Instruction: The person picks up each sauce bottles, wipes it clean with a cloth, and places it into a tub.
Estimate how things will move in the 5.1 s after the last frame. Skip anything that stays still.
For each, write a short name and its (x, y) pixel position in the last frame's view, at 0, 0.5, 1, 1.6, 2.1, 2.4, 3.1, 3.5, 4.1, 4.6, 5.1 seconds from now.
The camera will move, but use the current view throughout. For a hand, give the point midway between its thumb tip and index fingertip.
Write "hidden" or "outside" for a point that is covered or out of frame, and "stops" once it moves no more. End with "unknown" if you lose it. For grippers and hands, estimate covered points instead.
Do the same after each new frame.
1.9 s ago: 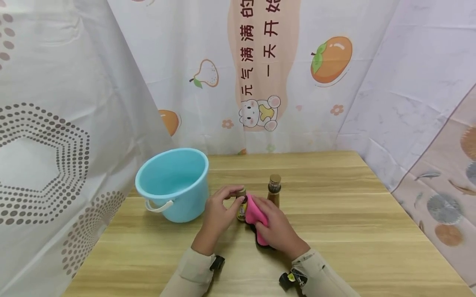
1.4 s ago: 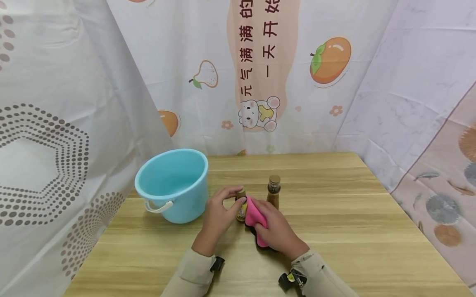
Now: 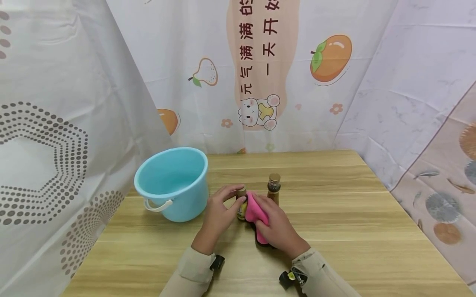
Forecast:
sauce bottle with yellow label: (242, 207) (243, 207) (241, 207) (241, 207) (242, 207) (242, 207) (241, 207) (242, 207) (242, 207) (241, 206) (237, 197)
left hand: (243, 193) (243, 193) (243, 193) (242, 193) (242, 192) (241, 192) (241, 192) (242, 192) (244, 194) (241, 192) (238, 184)

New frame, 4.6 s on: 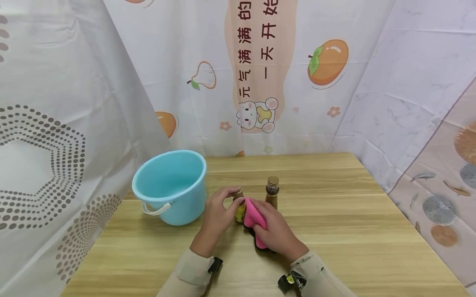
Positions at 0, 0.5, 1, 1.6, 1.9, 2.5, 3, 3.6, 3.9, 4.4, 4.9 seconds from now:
sauce bottle with yellow label: (239, 209) (236, 200) (229, 189) (210, 168) (201, 156) (188, 152) (185, 153) (190, 155) (192, 161) (189, 171) (187, 175)
left hand: (240, 195) (237, 187) (229, 173) (209, 149) (199, 135) (185, 131) (181, 134) (187, 137) (189, 144) (184, 157) (182, 162)

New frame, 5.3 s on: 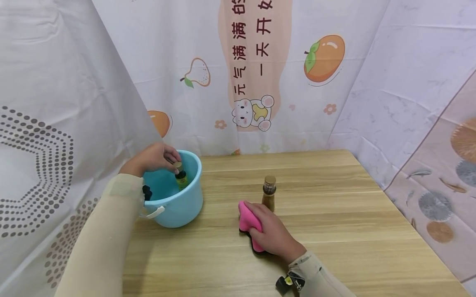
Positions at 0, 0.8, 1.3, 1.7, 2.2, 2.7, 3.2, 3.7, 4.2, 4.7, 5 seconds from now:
brown sauce bottle with gold cap: (269, 195) (269, 195) (269, 195) (269, 195) (269, 195) (269, 195) (272, 198) (265, 201) (254, 210) stops
pink and black cloth: (250, 224) (250, 224) (252, 224) (264, 218) (288, 207) (306, 199) (311, 192) (297, 197) (281, 204) (273, 211) (271, 213)
left hand: (176, 167) (175, 167) (177, 158) (195, 151) (232, 159) (262, 176) (273, 182) (267, 187) (256, 195) stops
right hand: (245, 217) (245, 217) (248, 217) (265, 209) (293, 203) (309, 192) (315, 188) (303, 187) (284, 193) (271, 200) (264, 201)

